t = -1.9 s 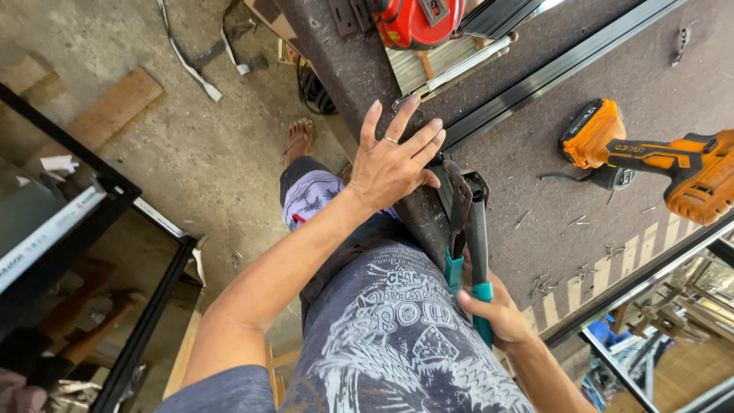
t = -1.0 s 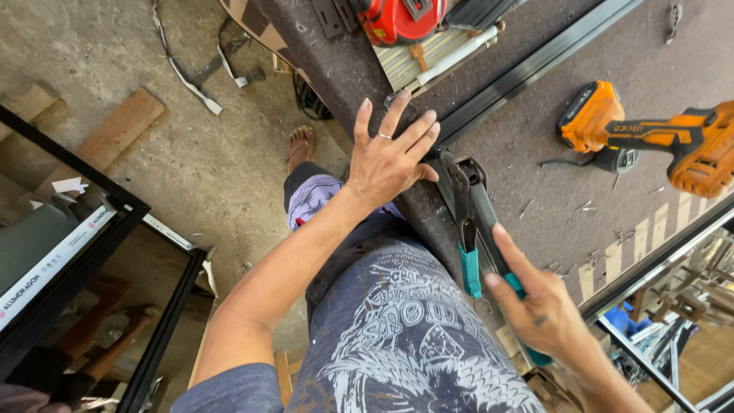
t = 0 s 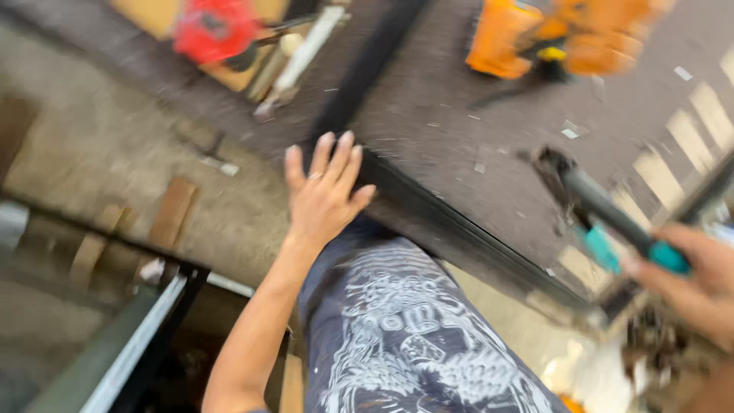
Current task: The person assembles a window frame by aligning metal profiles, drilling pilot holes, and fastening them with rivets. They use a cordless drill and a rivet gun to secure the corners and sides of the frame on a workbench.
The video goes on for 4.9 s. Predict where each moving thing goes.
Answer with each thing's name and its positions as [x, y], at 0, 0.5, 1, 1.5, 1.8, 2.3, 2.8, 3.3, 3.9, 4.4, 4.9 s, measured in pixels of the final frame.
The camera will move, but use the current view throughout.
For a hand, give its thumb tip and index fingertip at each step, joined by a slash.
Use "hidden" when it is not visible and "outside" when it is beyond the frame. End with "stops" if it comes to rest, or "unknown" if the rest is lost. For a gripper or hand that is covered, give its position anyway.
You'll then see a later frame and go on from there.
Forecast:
rivet gun with teal handles: [599, 212] [519, 228] stops
orange cordless drill: [564, 34] [564, 34] [552, 33] [466, 146] [381, 136] [374, 153] [386, 153] [365, 149] [370, 152] [383, 165] [360, 179]
left hand: [371, 190]/[357, 156] [357, 169]/[336, 132] [370, 165]/[330, 120] [368, 172]/[332, 127] [368, 174]/[335, 130] [371, 176]/[342, 131] [376, 186]/[350, 137] [376, 191]/[352, 142] [375, 189]/[359, 157] [379, 187]/[365, 159] [374, 183]/[358, 157]
right hand: [617, 262]/[625, 239] [566, 167]/[607, 140] [593, 10]/[594, 13] [518, 193]/[532, 154] [468, 180]/[474, 144] [473, 190]/[473, 150] [473, 193]/[469, 159] [458, 184]/[455, 161] [459, 189]/[453, 167] [465, 192]/[471, 156] [441, 199]/[450, 168]

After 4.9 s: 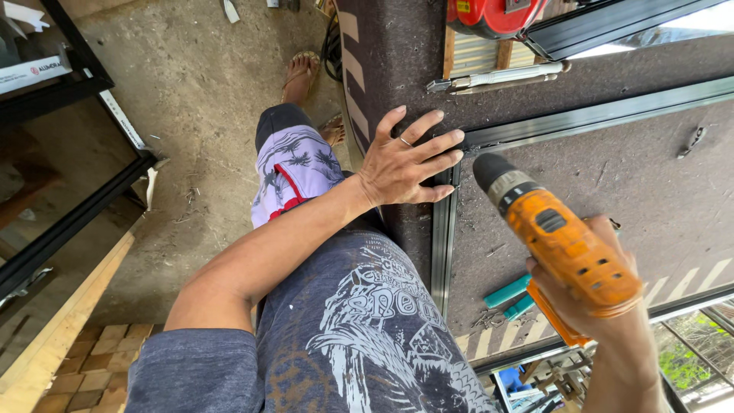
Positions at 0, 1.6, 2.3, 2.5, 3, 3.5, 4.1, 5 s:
rivet gun with teal handles: [514, 295] [514, 295] [598, 280] [605, 409] [570, 318] [559, 288] [546, 235] [497, 174]
orange cordless drill: [560, 243] [683, 115] outside stops
small metal rivet: hidden hidden hidden hidden [669, 288] [717, 251] [651, 112] hidden
left hand: [452, 186]/[456, 152] [574, 215]/[589, 206] [627, 236]/[629, 226] [593, 276]/[602, 267] [700, 275]/[706, 272] [727, 232]/outside [665, 207]/outside [437, 87]/[464, 47]
right hand: [534, 256]/[564, 237] [666, 110]/[656, 120] [627, 307]/[653, 295] outside [621, 385]/[634, 339] [615, 345]/[626, 274] [565, 245]/[568, 187] [545, 146]/[492, 154]

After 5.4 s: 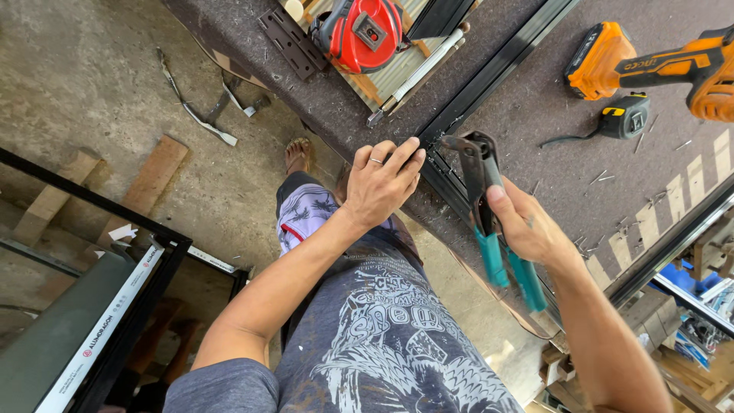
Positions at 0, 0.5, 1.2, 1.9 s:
rivet gun with teal handles: [487, 209] [462, 216] [459, 212] [475, 206]
left hand: [415, 171]/[422, 152] [418, 178]/[427, 132] [418, 178]/[422, 140] [448, 155]/[479, 168]
right hand: [485, 192]/[470, 196] [480, 195]/[454, 208] [434, 275]/[440, 265] [508, 289]/[502, 231]

